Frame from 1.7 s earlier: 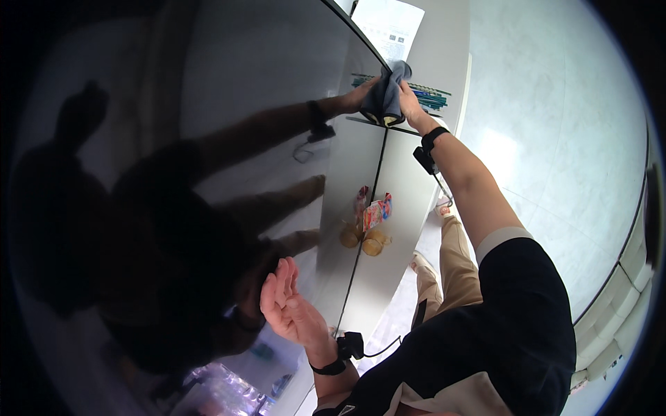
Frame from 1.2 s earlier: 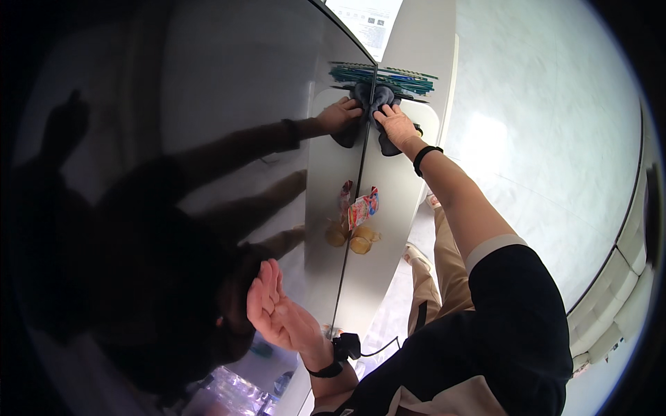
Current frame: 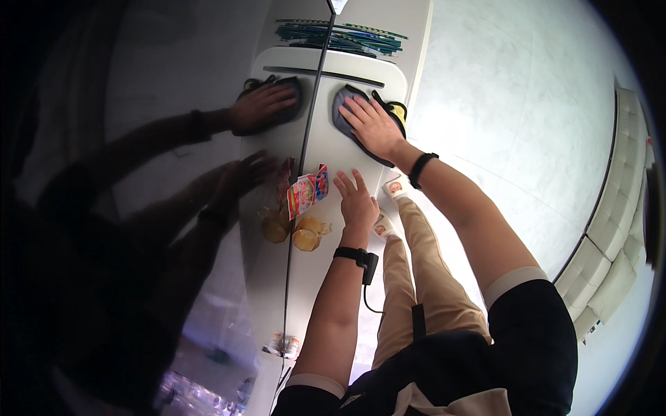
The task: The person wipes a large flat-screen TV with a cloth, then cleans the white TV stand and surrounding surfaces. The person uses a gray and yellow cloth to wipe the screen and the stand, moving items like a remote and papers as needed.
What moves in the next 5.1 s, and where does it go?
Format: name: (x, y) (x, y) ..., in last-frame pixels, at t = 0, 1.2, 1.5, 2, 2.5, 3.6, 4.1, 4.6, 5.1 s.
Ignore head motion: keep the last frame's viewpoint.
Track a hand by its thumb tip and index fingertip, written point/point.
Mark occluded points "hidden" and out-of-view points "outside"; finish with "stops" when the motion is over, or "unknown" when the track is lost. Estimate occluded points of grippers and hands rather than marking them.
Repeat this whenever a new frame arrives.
gray and yellow cloth: (364, 120) (367, 81) (411, 142) (369, 132) (365, 110) (310, 241) (321, 244) (320, 285) (299, 307)
left hand: (371, 199)/(352, 171) (368, 181)/(348, 145) (367, 179)/(347, 143) (367, 176)/(349, 147) (380, 234)/(360, 212) (338, 294)/(318, 284) (335, 308)/(311, 300) (334, 319)/(313, 316) (336, 322)/(317, 317)
right hand: (353, 131)/(341, 108) (365, 79)/(359, 75) (407, 124)/(403, 120) (380, 155)/(372, 135) (374, 130)/(361, 108) (310, 257)/(299, 242) (324, 255)/(315, 243) (329, 295)/(316, 288) (304, 313)/(291, 309)

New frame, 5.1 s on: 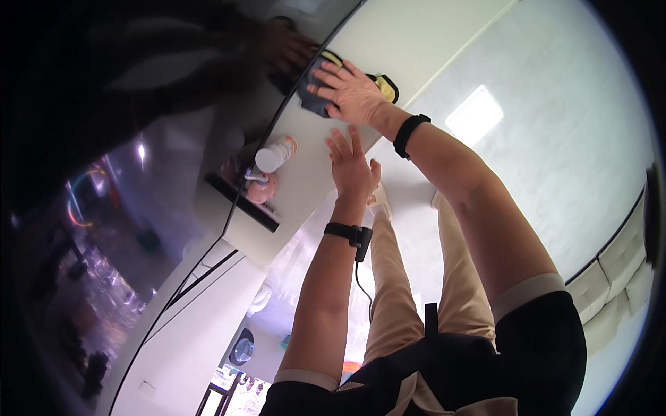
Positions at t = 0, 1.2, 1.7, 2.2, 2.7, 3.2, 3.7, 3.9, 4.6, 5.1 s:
gray and yellow cloth: (331, 87) (325, 135) (396, 67) (328, 153) (297, 183) (294, 185) (298, 212) (254, 226) (237, 223) (298, 218)
left hand: (370, 161)/(349, 127) (329, 204)/(320, 176) (328, 203)/(320, 176) (329, 234)/(318, 212) (297, 240)/(278, 221) (297, 241)/(281, 222) (290, 242)/(277, 225) (273, 247)/(256, 234) (274, 253)/(260, 237) (267, 250)/(262, 237)
right hand: (330, 107)/(313, 88) (322, 160)/(306, 143) (389, 84)/(381, 58) (336, 177)/(319, 164) (297, 199)/(284, 187) (298, 201)/(284, 190) (305, 219)/(292, 209) (262, 242)/(249, 225) (239, 236)/(229, 223) (311, 232)/(301, 228)

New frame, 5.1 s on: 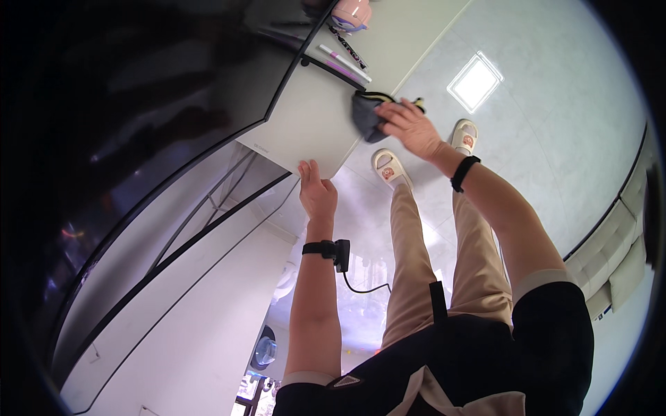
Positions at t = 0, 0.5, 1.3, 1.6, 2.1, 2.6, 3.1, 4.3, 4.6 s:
gray and yellow cloth: (375, 114) (375, 98) outside (424, 15) outside outside hidden outside (559, 2)
left hand: (318, 181)/(311, 162) (314, 182)/(304, 163) (412, 86)/(403, 50) (406, 90)/(395, 58) (467, 6)/outside outside outside unknown
right hand: (394, 134)/(381, 127) (389, 107)/(371, 105) (461, 6)/outside (442, 34)/(418, 19) outside outside unknown

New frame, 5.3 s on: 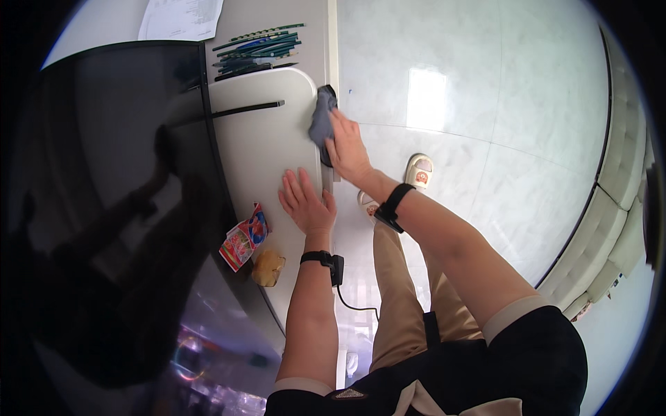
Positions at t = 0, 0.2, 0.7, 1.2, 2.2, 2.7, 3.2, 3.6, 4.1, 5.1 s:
gray and yellow cloth: (324, 123) (326, 98) (325, 15) outside outside outside outside outside outside outside
stack of white printed papers: (181, 20) (181, 20) (181, 20) (181, 20) (191, 2) outside outside outside stops
left hand: (324, 191)/(300, 169) (323, 193)/(300, 170) (324, 196)/(301, 174) (328, 202)/(307, 182) (224, 28)/(238, 24) outside (202, 14)/(206, 11) outside outside outside
right hand: (327, 144)/(324, 111) (330, 113)/(330, 81) (341, 29)/(323, 2) (296, 5)/outside outside outside outside outside outside outside

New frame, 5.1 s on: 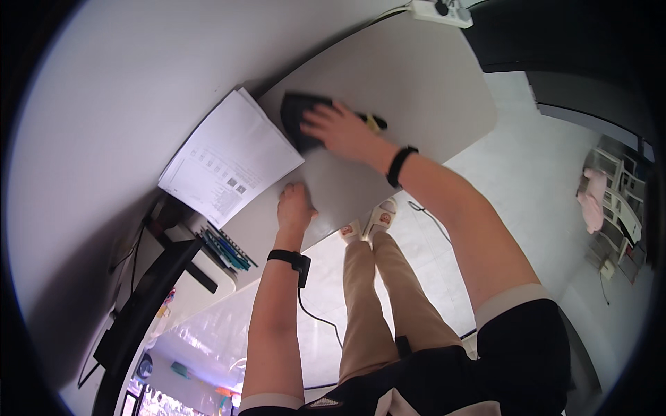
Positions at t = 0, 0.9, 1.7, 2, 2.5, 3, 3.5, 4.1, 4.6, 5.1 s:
gray and yellow cloth: (314, 121) (432, 46) (327, 78) (305, 102) (309, 98) (319, 177) (249, 218) (397, 46) (325, 112) (439, 42)
left hand: (312, 213)/(302, 191) (371, 205)/(341, 175) (405, 187)/(370, 162) (340, 177)/(320, 179) (311, 221)/(290, 232) (311, 217)/(290, 228) (313, 212)/(292, 225) (404, 169)/(364, 153) (401, 177)/(361, 156) (394, 179)/(357, 158)
right hand: (330, 132)/(308, 116) (432, 58)/(426, 37) (345, 103)/(322, 86) (318, 119)/(294, 110) (319, 114)/(295, 106) (348, 193)/(318, 183) (267, 230)/(244, 223) (397, 69)/(386, 44) (345, 130)/(322, 120) (433, 52)/(429, 32)

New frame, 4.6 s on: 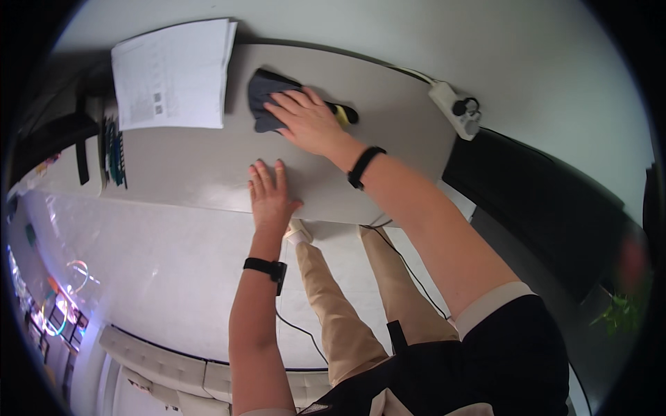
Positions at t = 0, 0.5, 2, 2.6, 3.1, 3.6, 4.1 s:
gray and yellow cloth: (281, 101) (431, 129) (396, 109) (354, 178) (323, 166) (229, 167) (252, 185)
left hand: (297, 205)/(277, 161) (289, 203)/(272, 160) (288, 203)/(272, 159) (291, 205)/(243, 190) (295, 203)/(243, 199) (298, 209)/(254, 204) (282, 225)/(263, 216)
right hand: (282, 129)/(272, 105) (417, 131)/(431, 116) (383, 139)/(381, 111) (356, 202)/(336, 183) (331, 187)/(311, 169) (243, 189)/(221, 181) (276, 201)/(247, 202)

